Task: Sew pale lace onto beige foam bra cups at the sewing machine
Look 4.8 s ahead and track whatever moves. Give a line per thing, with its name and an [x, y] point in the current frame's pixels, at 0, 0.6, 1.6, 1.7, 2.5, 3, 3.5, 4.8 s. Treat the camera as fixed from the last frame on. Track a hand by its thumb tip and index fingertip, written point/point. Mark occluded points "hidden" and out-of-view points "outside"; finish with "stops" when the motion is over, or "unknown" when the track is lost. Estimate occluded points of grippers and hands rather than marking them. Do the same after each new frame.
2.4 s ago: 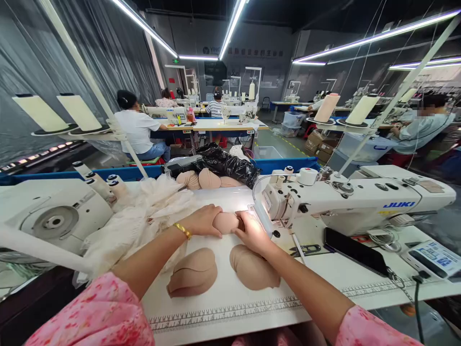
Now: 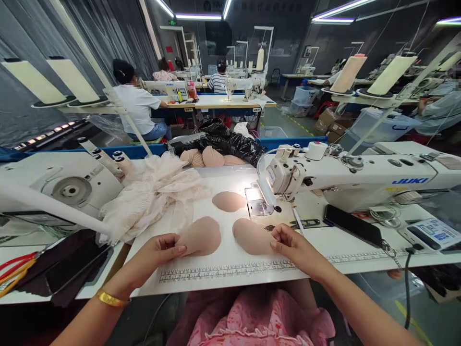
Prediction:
stack of beige foam bra cups: [253, 239] [253, 239] [253, 239] [253, 239] [253, 239] [253, 239] [251, 242] [240, 297]
beige foam bra cup: [229, 201] [228, 201] [223, 198] [223, 198] [208, 195] [197, 236] hidden hidden
beige foam bra cup: hidden hidden hidden hidden [230, 198] [223, 204] [249, 235] hidden
left hand: [188, 244]/[186, 251] [213, 203]/[219, 193] [204, 195]/[207, 198] [202, 194]/[205, 199] [188, 192]/[193, 193] [173, 244]/[179, 240] [199, 214]/[201, 201] [235, 294]/[234, 273]
right hand: [270, 240]/[274, 240] [247, 210]/[242, 205] [242, 203]/[240, 206] [243, 204]/[241, 207] [247, 198]/[240, 196] [234, 203]/[232, 203] [268, 242]/[258, 228] [262, 289]/[252, 267]

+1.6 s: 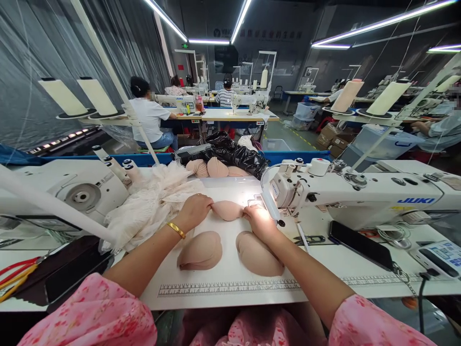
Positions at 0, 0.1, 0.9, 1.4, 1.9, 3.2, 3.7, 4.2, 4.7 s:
stack of beige foam bra cups: [258, 255] [258, 255] [258, 255] [258, 255] [255, 257] [242, 319] [271, 341] outside outside
white pen with blue cap: [303, 236] [303, 236] [303, 236] [303, 236] [303, 236] [303, 236] [312, 276] [306, 284] [299, 287]
beige foam bra cup: [227, 210] [226, 210] [212, 206] [199, 248] hidden hidden hidden hidden hidden
beige foam bra cup: hidden hidden [234, 210] [226, 216] [253, 250] hidden hidden hidden hidden
left hand: [208, 205]/[211, 209] [206, 205]/[209, 209] [193, 202]/[197, 203] [175, 256]/[181, 251] [203, 225]/[205, 212] [237, 316]/[236, 291] [252, 311]/[261, 292] [262, 310]/[269, 288] [269, 292]/[281, 286]
right hand: [246, 216]/[244, 219] [247, 216]/[244, 220] [250, 210]/[244, 209] [238, 215]/[235, 215] [273, 259]/[262, 243] [266, 311]/[256, 285] [316, 279]/[301, 268] [321, 288]/[305, 280] [311, 283]/[298, 275]

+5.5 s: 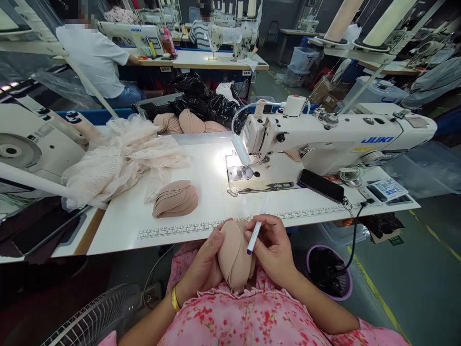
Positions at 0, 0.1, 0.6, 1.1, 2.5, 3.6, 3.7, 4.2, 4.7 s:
stack of beige foam bra cups: [235, 255] [234, 250] [233, 244] [235, 251] [221, 246] stops
white pen with blue cap: [254, 236] [257, 234] [264, 237] hidden [280, 209] [269, 212] [267, 213] [271, 213] [265, 215]
left hand: [223, 229]/[232, 220] [220, 228]/[226, 217] [219, 227]/[222, 215] [215, 229]/[226, 219] [206, 249]/[213, 213] [209, 249]/[218, 217] stops

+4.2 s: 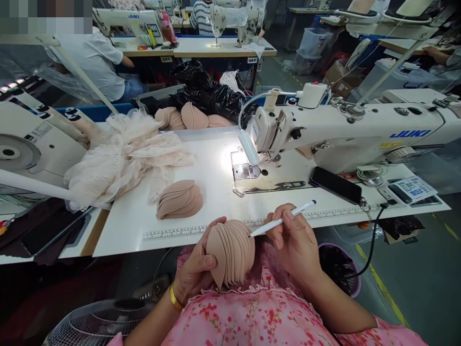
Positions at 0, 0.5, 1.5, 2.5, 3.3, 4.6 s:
white pen with blue cap: [282, 219] [276, 222] [273, 227] [273, 225] [269, 228] [269, 232]
right hand: [284, 209]/[273, 222] [280, 213]/[269, 223] [276, 220]/[265, 230] [274, 219]/[263, 227] [271, 223]/[260, 231] [266, 229]/[254, 235]

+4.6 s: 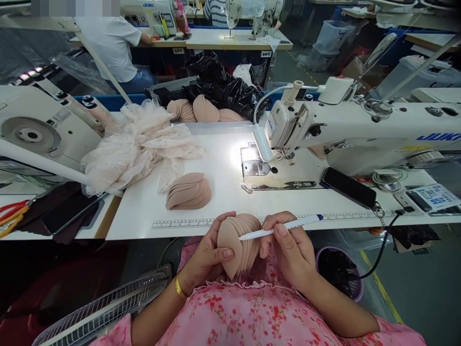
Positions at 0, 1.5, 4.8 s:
stack of beige foam bra cups: [238, 245] [228, 229] [230, 234]
white pen with blue cap: [281, 228] [291, 208] [276, 217]
left hand: [233, 251]/[234, 214] [210, 237]/[221, 204] [224, 249]/[234, 212]
right hand: [278, 224]/[265, 229] [282, 208]/[273, 204] [273, 214]/[261, 224]

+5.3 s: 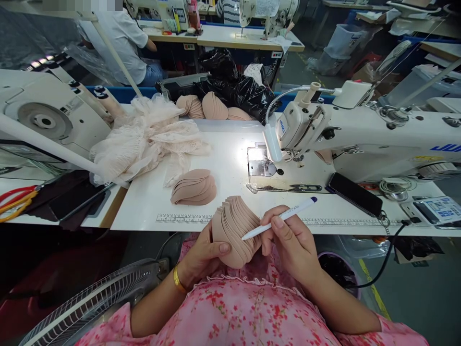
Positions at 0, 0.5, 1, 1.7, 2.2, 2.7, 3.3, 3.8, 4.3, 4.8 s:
stack of beige foam bra cups: [236, 231] [237, 231] [237, 230] [237, 230] [219, 182] [203, 142] [206, 146] stops
stack of beige foam bra cups: [194, 187] [194, 187] [194, 187] [194, 187] [194, 187] [194, 187] [209, 197] [241, 218] [261, 257] [269, 249]
white pen with blue cap: [279, 219] [280, 221] [279, 225] [283, 225] [291, 208] [290, 203] [243, 201] [262, 206] [283, 217] [293, 210]
right hand: [275, 217]/[263, 225] [275, 219]/[264, 227] [274, 225]/[261, 233] [279, 225]/[266, 231] [290, 205]/[279, 211] [289, 201]/[280, 204] [231, 201]/[230, 188] [244, 208]/[247, 194] [271, 228]/[264, 207] [284, 206]/[280, 197]

